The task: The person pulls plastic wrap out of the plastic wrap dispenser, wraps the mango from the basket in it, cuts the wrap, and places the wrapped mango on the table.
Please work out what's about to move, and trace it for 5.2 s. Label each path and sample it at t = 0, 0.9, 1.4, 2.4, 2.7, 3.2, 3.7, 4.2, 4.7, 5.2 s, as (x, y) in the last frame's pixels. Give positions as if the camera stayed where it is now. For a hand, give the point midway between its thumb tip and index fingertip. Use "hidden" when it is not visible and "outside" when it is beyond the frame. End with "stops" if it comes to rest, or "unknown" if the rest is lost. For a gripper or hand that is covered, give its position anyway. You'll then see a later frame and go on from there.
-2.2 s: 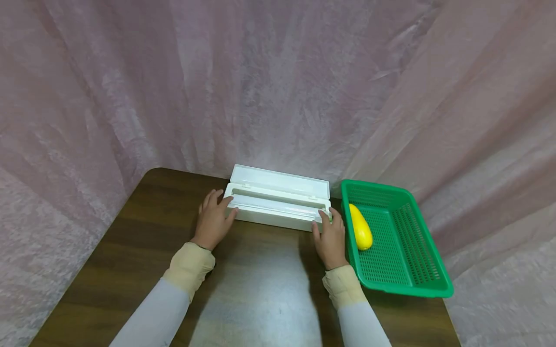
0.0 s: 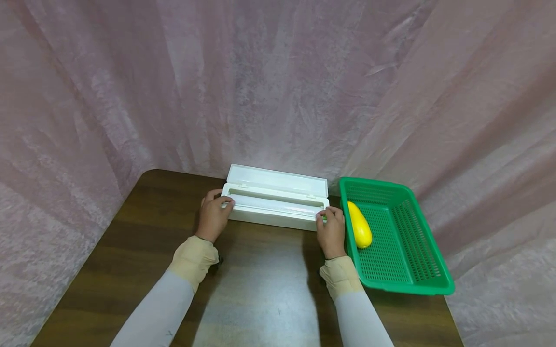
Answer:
clear plastic wrap: (275, 207) (275, 206) (275, 205) (276, 204) (276, 202) (276, 201) (277, 200) stops
left hand: (232, 202) (231, 198) (231, 195) (230, 191) (230, 189) (230, 186) (229, 183) (229, 181) stops
right hand: (315, 215) (316, 211) (317, 208) (319, 204) (319, 203) (321, 200) (323, 198) (325, 196) (327, 194) (328, 193)

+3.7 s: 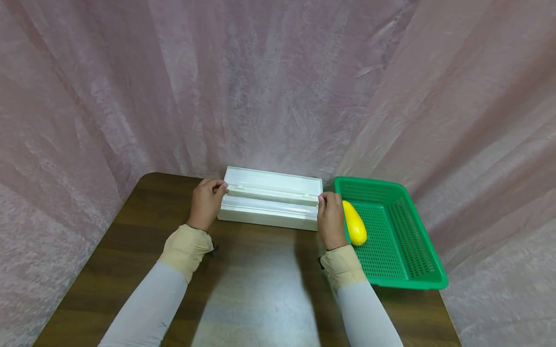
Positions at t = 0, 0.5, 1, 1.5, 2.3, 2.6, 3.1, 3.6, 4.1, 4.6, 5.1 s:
clear plastic wrap: (272, 200) (272, 198) (273, 197) (273, 195) (273, 192) (273, 191) (274, 191) (274, 190) (274, 194) (272, 203) (271, 217)
left hand: (225, 184) (225, 182) (225, 180) (224, 178) (222, 173) (223, 172) (221, 170) (219, 168) (217, 173) (214, 190) (212, 219)
right hand: (317, 197) (319, 195) (320, 193) (322, 192) (324, 188) (326, 187) (327, 185) (328, 184) (330, 187) (330, 201) (330, 228)

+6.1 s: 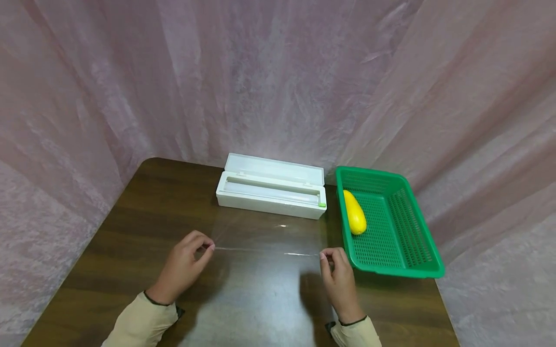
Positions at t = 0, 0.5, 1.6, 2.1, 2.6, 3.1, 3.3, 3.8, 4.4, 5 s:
left hand: (212, 247) (213, 253) (216, 258) (217, 260) (214, 266) (214, 273) (213, 274) (210, 277) unknown
right hand: (318, 256) (312, 264) (304, 268) (304, 268) (306, 271) (310, 278) (311, 280) (312, 283) (311, 287) (314, 292)

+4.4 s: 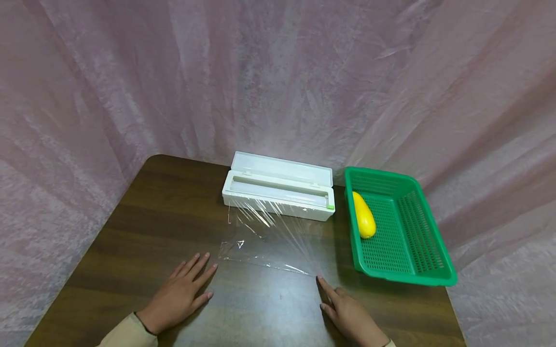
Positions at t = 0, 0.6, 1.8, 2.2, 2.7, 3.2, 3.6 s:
right hand: (316, 290) (320, 295) (333, 262) (339, 253) (345, 242) (354, 230) (367, 220)

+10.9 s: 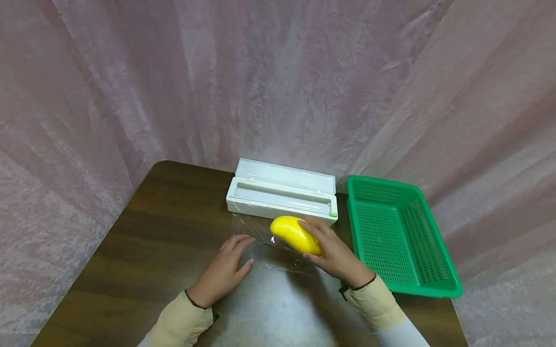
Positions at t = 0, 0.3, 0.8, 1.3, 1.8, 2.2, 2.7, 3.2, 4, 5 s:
yellow mango: (295, 234) (289, 236) (280, 236) stops
left hand: (252, 250) (255, 243) (258, 233) (259, 235) (258, 239) (258, 239) (256, 238) (251, 237) (235, 249) (226, 253)
right hand: (299, 237) (292, 239) (283, 239) (282, 234) (280, 235) (283, 235) (284, 235) (301, 236) (313, 264) (317, 266)

